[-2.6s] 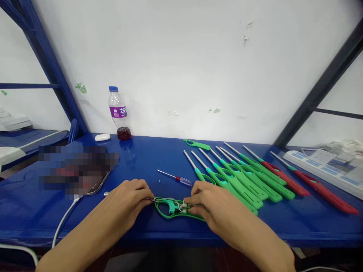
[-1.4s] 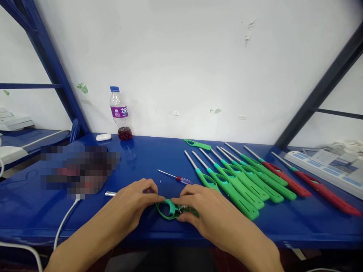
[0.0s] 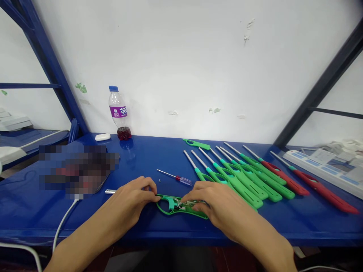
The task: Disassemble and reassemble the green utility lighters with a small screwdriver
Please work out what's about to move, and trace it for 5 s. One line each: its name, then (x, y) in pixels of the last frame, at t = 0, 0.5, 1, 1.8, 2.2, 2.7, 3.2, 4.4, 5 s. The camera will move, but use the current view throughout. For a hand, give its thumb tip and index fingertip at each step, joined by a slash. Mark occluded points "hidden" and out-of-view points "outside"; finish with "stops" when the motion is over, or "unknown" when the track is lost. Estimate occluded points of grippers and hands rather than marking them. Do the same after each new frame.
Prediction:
green lighter casing half: (197, 144) (197, 144) (197, 144) (197, 144) (195, 142) (199, 145) (185, 193) (174, 205) (177, 203)
left hand: (146, 192)/(160, 204) (147, 193)/(160, 205) (150, 193)/(158, 202) (148, 183)/(153, 184) (141, 182)/(147, 183) (136, 180)/(145, 184) (145, 183)/(152, 163) (150, 193)/(157, 203) (149, 192)/(154, 199)
right hand: (195, 206)/(180, 205) (200, 204)/(178, 209) (192, 200)/(190, 208) (198, 174)/(192, 176) (193, 141)/(195, 140) (196, 141)/(194, 138) (188, 193)/(184, 188) (180, 209)/(177, 208) (180, 213)/(178, 200)

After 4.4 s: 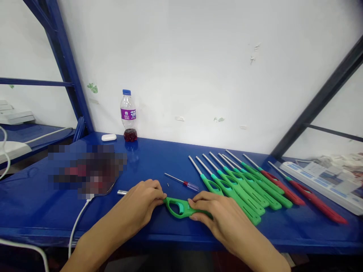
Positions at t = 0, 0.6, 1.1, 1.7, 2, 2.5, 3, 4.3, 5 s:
green utility lighter: (179, 208) (179, 206) (193, 194) (193, 205) (191, 206) (194, 212) (196, 214) (203, 213) (207, 212)
green lighter casing half: (187, 209) (189, 207) (203, 197) (205, 207) (203, 209) (206, 214) (209, 218) (218, 210) (223, 210)
left hand: (160, 196)/(166, 206) (159, 195)/(164, 202) (157, 188)/(164, 171) (168, 193)/(171, 195) (162, 191)/(175, 193) (156, 197)/(177, 198) (160, 199)/(182, 199) (163, 217)/(191, 215) (192, 214)/(201, 196)
right hand: (190, 214)/(187, 213) (190, 217)/(187, 204) (202, 206)/(197, 187) (201, 218)/(193, 190) (198, 220)/(191, 193) (196, 224)/(188, 199) (202, 225)/(194, 199) (210, 216)/(208, 212) (221, 222)/(215, 203)

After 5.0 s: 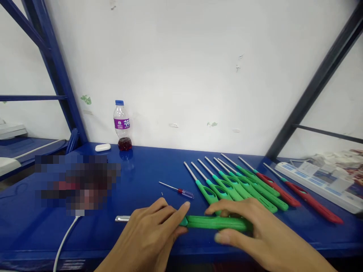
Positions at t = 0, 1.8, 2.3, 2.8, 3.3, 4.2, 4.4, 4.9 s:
green utility lighter: (199, 222) (202, 246) (198, 226) (182, 217) (183, 226) (167, 215) stops
green lighter casing half: (212, 219) (218, 251) (209, 226) hidden hidden hidden hidden hidden
small screwdriver with red and clear handle: (179, 190) (179, 190) (179, 190) (179, 190) (179, 190) (190, 190) (203, 183) (222, 176)
left hand: (182, 225)/(191, 205) (149, 248)/(174, 240) (153, 224)/(173, 220) (161, 228)/(164, 225) (157, 234)/(161, 233) (150, 201)/(159, 204) (155, 192)/(163, 192) (161, 186)/(161, 193)
right hand: (213, 232)/(207, 212) (219, 270)/(201, 229) (198, 240)/(191, 212) unknown

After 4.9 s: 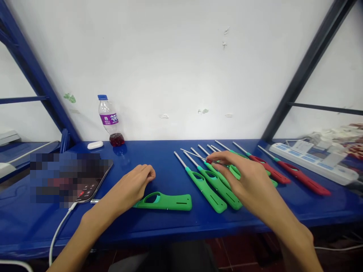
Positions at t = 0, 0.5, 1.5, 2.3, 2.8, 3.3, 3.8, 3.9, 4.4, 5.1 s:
small screwdriver with red and clear handle: (205, 160) (220, 172) (192, 193) (204, 176) (191, 178) (191, 176) (192, 175) (193, 174) (194, 174) (195, 177)
tiny screw: hidden hidden hidden hidden (175, 193) (175, 192) (176, 192) (176, 192) (176, 192) (190, 196)
left hand: (150, 176)/(151, 182) (162, 188)/(170, 191) (173, 198)/(181, 207) (174, 198)/(181, 208) (169, 192)/(178, 190) (171, 193)/(178, 194) (172, 192)/(179, 195) (172, 192)/(179, 195) (173, 193)/(178, 191) (186, 193)/(191, 192)
right hand: (217, 163)/(208, 162) (229, 150)/(223, 147) (189, 197)/(190, 202) (190, 173)/(190, 185) (192, 167)/(194, 166) (197, 161)/(197, 161) (200, 160)/(196, 152) (201, 160)/(197, 151) (200, 160)/(196, 151) (191, 169)/(185, 167)

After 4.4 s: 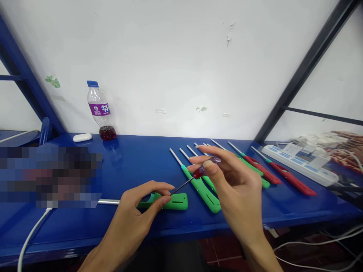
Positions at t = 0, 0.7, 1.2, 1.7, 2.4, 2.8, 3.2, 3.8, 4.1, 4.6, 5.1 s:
green utility lighter: (155, 201) (146, 201) (152, 202) (151, 204) (154, 202) (156, 198) stops
tiny screw: (172, 193) (186, 196) hidden hidden hidden hidden hidden hidden hidden hidden hidden
left hand: (169, 194)/(174, 191) (182, 193)/(187, 192) (176, 202)/(180, 194) (174, 203)/(178, 200) (166, 205)/(179, 197) (169, 201)/(180, 192) (169, 199)/(180, 190) (176, 199)/(178, 192) (175, 200)/(179, 193) (172, 199)/(179, 193) (171, 199)/(179, 192)
right hand: (203, 160)/(200, 149) (190, 169)/(184, 166) (192, 170)/(181, 155) (192, 166)/(182, 155) (192, 170)/(181, 159) (189, 164)/(180, 154) (192, 163)/(182, 154) (185, 172)/(177, 159) (190, 166)/(180, 154) (192, 166)/(182, 154) (188, 166)/(181, 150)

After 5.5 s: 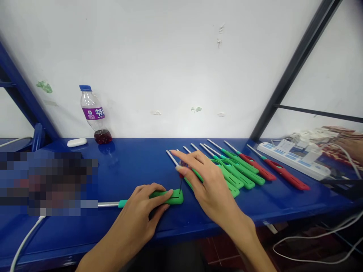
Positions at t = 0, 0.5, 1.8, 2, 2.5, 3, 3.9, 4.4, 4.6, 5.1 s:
green utility lighter: (152, 199) (152, 199) (130, 199) (128, 198) (141, 189) (144, 190) (158, 179) (161, 180) stops
small screwdriver with red and clear handle: (182, 175) (187, 176) (166, 173) (166, 177) (153, 171) stops
left hand: (166, 201)/(176, 193) (165, 202)/(176, 192) (126, 213)/(164, 200) (124, 211)/(162, 196) (120, 189)/(136, 179) (121, 180)/(140, 166) (169, 210)/(155, 171) (178, 228)/(157, 173) (177, 219)/(159, 174) (176, 213)/(160, 177)
right hand: (183, 167)/(171, 156) (190, 167)/(174, 156) (172, 181)/(165, 183) (177, 180)/(162, 177) (165, 219)/(157, 180) (162, 223)/(143, 177) (154, 187)/(156, 180) (153, 187)/(154, 181) (154, 190)/(154, 183) (155, 190)/(157, 190)

